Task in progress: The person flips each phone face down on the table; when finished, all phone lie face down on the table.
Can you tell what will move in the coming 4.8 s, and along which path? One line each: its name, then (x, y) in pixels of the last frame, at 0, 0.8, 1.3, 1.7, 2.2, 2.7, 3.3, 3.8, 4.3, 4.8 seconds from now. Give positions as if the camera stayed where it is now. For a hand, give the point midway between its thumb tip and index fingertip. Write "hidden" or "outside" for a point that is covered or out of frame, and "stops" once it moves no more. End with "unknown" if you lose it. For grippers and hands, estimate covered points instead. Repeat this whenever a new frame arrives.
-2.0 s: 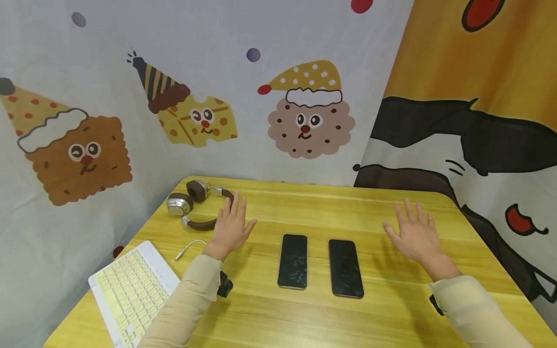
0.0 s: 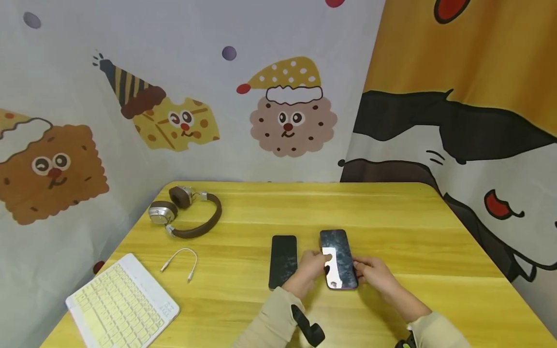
pink smartphone: (339, 259) (340, 250) (342, 247) (343, 245) (348, 249) (347, 244) (348, 245) (346, 243) (342, 249) (338, 253)
left hand: (329, 256) (327, 241) (324, 233) (326, 233) (343, 238) (344, 238) (344, 239) (343, 238) (339, 242) (325, 244)
right hand: (355, 263) (359, 246) (363, 241) (361, 242) (352, 243) (353, 236) (355, 235) (352, 233) (351, 237) (353, 243)

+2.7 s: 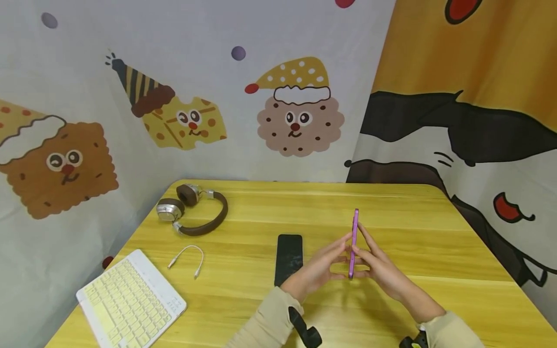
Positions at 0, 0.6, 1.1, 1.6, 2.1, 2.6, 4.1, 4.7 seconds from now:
pink smartphone: (353, 244) (354, 245) (353, 243) (348, 248) (344, 253) (342, 247) (341, 246) (341, 256)
left hand: (351, 237) (351, 239) (350, 238) (346, 242) (331, 243) (329, 237) (326, 233) (330, 248)
right hand: (360, 236) (362, 235) (359, 233) (358, 237) (359, 243) (363, 234) (365, 238) (358, 255)

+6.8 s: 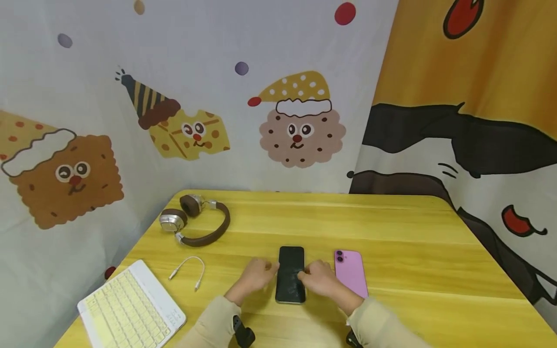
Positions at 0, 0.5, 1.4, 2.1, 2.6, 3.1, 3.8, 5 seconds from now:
white smartphone: (291, 274) (293, 260) (313, 257) (321, 250) (321, 251) (319, 254) (331, 261) (333, 256)
right hand: (305, 281) (306, 261) (332, 247) (349, 236) (352, 238) (348, 239) (334, 250) (338, 247)

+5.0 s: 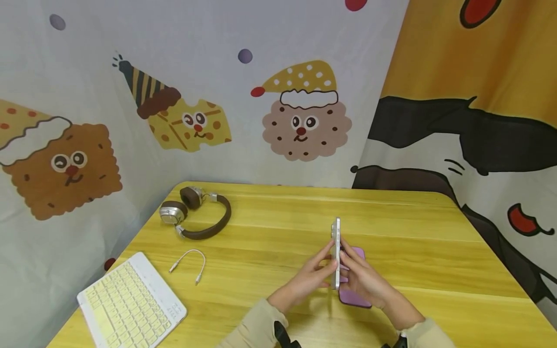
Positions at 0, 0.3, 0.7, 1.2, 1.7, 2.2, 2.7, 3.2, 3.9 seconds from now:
white smartphone: (337, 253) (335, 254) (330, 253) (329, 256) (328, 256) (323, 248) (322, 246) (320, 255) (297, 270)
left hand: (338, 251) (337, 251) (326, 255) (318, 254) (314, 248) (309, 237) (306, 235) (308, 243) (294, 270)
right hand: (342, 245) (341, 246) (341, 244) (345, 245) (346, 240) (347, 237) (347, 234) (342, 240) (306, 276)

